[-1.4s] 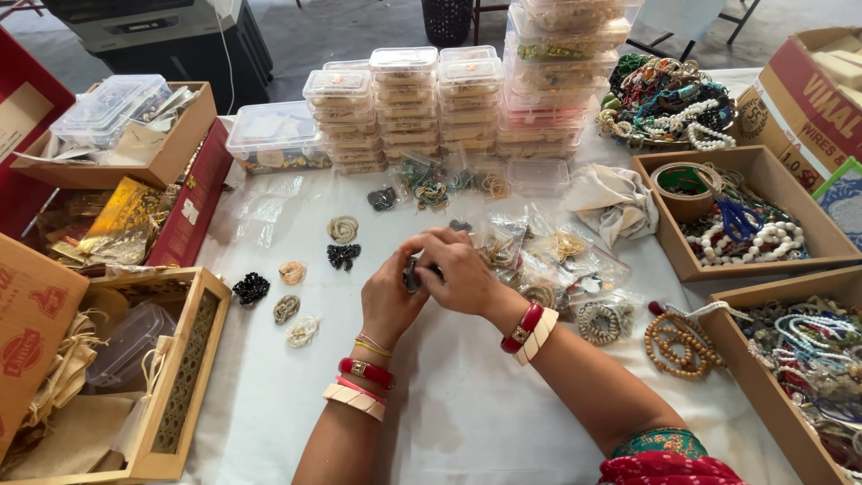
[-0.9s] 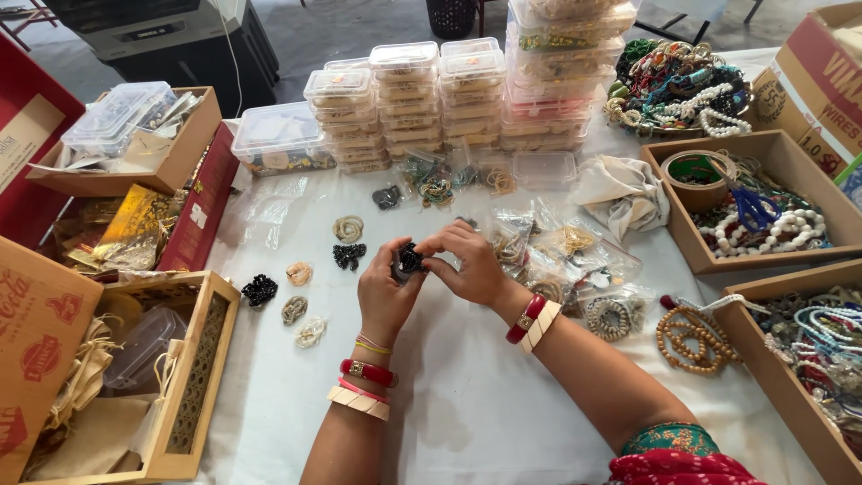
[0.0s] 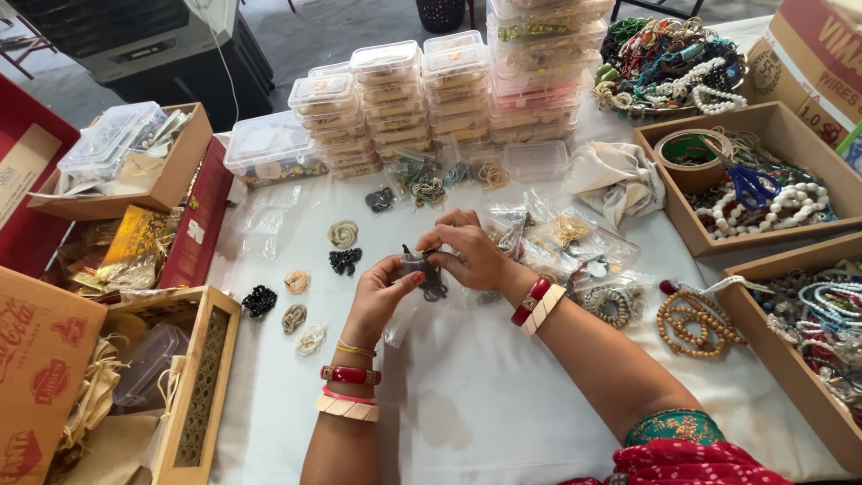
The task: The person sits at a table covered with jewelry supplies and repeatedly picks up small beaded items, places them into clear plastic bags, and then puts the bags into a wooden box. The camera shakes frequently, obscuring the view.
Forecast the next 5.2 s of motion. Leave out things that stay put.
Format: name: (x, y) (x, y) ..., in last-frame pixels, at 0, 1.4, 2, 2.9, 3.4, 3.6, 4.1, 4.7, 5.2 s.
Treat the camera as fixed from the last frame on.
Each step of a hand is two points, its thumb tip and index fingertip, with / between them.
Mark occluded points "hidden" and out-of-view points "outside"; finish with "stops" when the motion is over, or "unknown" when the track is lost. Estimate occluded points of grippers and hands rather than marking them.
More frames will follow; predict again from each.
dark gray bead strand: (427, 276) (410, 277) (408, 266) (427, 272) (428, 262) (412, 260) (401, 264) (397, 263) (404, 265)
small clear zip bag: (424, 273) (409, 272) (410, 259) (426, 267) (427, 256) (412, 255) (405, 259) (399, 260) (405, 264)
left hand: (417, 276)/(418, 261) (385, 255)/(389, 257) (421, 282)/(419, 267) (411, 265)/(418, 264) (416, 272)/(414, 269) (394, 257)/(394, 261) (407, 265)/(403, 255) (408, 273)/(400, 254) (418, 275)/(408, 256)
right hand: (432, 260)/(424, 248) (419, 265)/(423, 259) (429, 243)/(433, 242) (439, 227)/(444, 231) (445, 220)/(446, 227) (441, 222)/(442, 230) (435, 244)/(435, 246) (428, 257)/(432, 253) (424, 259)/(421, 252)

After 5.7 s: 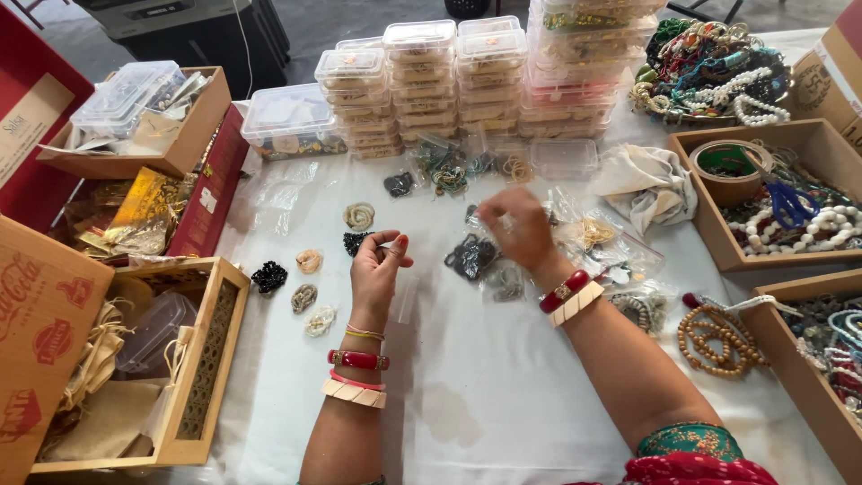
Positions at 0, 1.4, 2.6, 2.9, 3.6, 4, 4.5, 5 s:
black bead strand: (354, 242) (354, 242) (354, 242) (354, 242) (354, 242) (354, 242) (378, 263) (403, 285)
small clear zip bag: (407, 303) (417, 290) (416, 267) (427, 255) (424, 254) (414, 261) (317, 267) (322, 263)
left hand: (404, 238)/(398, 235) (386, 237)/(380, 234) (418, 249)/(406, 245) (428, 254)/(412, 241) (425, 259)/(429, 242) (416, 264)/(420, 245) (338, 247)/(333, 236) (353, 242)/(343, 244)
right hand: (479, 212)/(482, 209) (416, 275)/(414, 277) (420, 271)/(414, 258) (437, 249)/(432, 237) (439, 246)/(440, 240) (436, 247)/(436, 240) (373, 257)/(365, 238) (402, 291)/(388, 279)

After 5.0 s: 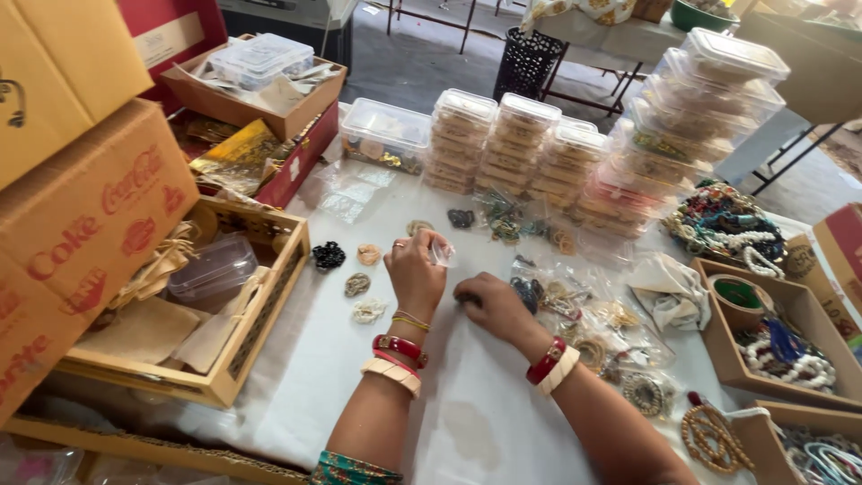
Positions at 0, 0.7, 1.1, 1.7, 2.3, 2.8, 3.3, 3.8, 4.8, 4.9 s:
black bead strand: (466, 300) (483, 275) (473, 279) (477, 280) (474, 283) (482, 284) (475, 285) stops
small clear zip bag: (439, 252) (464, 282) (465, 281) (471, 281) (470, 283) (479, 277) (473, 281) stops
left hand: (449, 246)/(441, 244) (478, 278)/(473, 271) (484, 283)/(469, 259) (493, 290)/(494, 275) (493, 289)/(492, 275) (497, 279)/(493, 256) (480, 267)/(478, 272) (480, 281)/(481, 278) (480, 284)/(480, 277) (482, 288)/(479, 277)
right hand: (466, 305)/(457, 290) (488, 275)/(495, 263) (486, 282)/(487, 262) (504, 279)/(500, 267) (504, 282)/(501, 274) (510, 269)/(511, 264) (502, 273)/(504, 263) (500, 276)/(501, 272) stops

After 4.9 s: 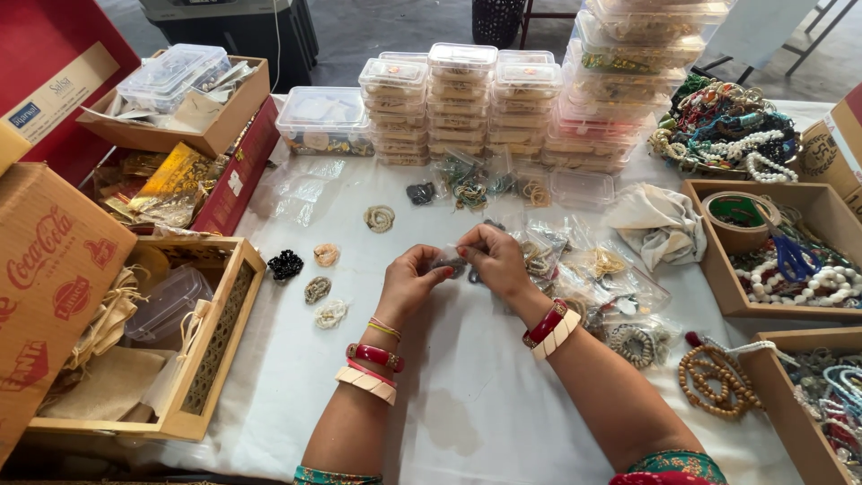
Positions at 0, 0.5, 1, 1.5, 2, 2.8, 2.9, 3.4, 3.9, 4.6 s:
beige cloth pouch: (110, 383) (110, 383) (110, 383) (110, 383) (162, 322) (152, 309) stops
left hand: (447, 269)/(444, 258) (419, 242)/(409, 235) (393, 228)/(379, 225) (287, 241)/(280, 244) (156, 317)/(151, 323) (201, 355)/(194, 325) (188, 365)/(191, 323) (156, 398)/(180, 348) (175, 320)/(193, 341) (170, 301)/(168, 291)
right hand: (461, 249)/(461, 248) (478, 230)/(479, 220) (443, 285)/(441, 283) (439, 307)/(431, 306) (442, 305)/(435, 303) (440, 306)/(434, 305) (439, 307)/(433, 306) (436, 309)/(430, 308) stops

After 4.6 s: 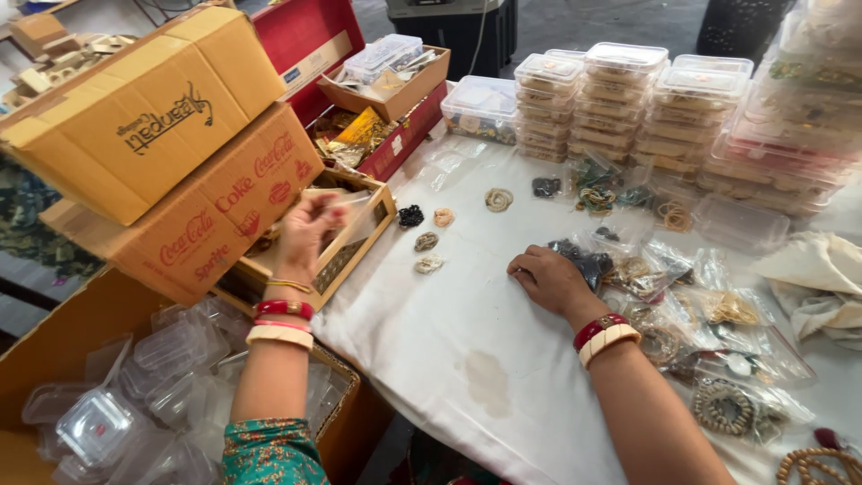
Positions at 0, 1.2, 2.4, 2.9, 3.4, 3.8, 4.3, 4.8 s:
coiled beige bead strand: (498, 199) (498, 199) (498, 199) (498, 199) (521, 223) (542, 246) (575, 282) (559, 258)
small clear zip bag: (350, 216) (487, 260) (487, 261) (465, 233) (451, 225) (479, 241) (517, 273) (531, 278)
left hand: (332, 205)/(333, 199) (502, 260)/(490, 239) (503, 264)/(506, 253) (469, 234)/(462, 220) (455, 227)/(443, 216) (480, 242)/(472, 228) (526, 282)/(521, 266) (548, 294)/(543, 270)
right hand: (517, 274)/(512, 273) (499, 261)/(495, 254) (496, 265)/(481, 261) (500, 247)/(485, 226) (477, 230)/(476, 208) (498, 288)/(485, 277) (556, 278)/(551, 269) (550, 253)/(557, 232)

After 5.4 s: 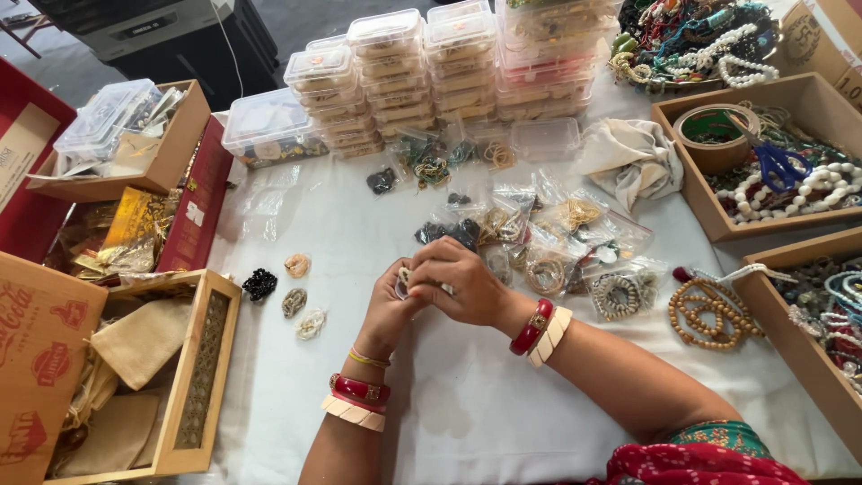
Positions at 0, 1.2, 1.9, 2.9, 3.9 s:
left hand: (433, 292)/(427, 275) (430, 288)/(409, 245) (435, 293)/(419, 256) (425, 295)/(422, 267) (429, 295)/(432, 274)
right hand: (416, 288)/(415, 278) (423, 290)/(410, 251) (417, 288)/(417, 272) (432, 275)/(421, 267) (432, 293)/(426, 284)

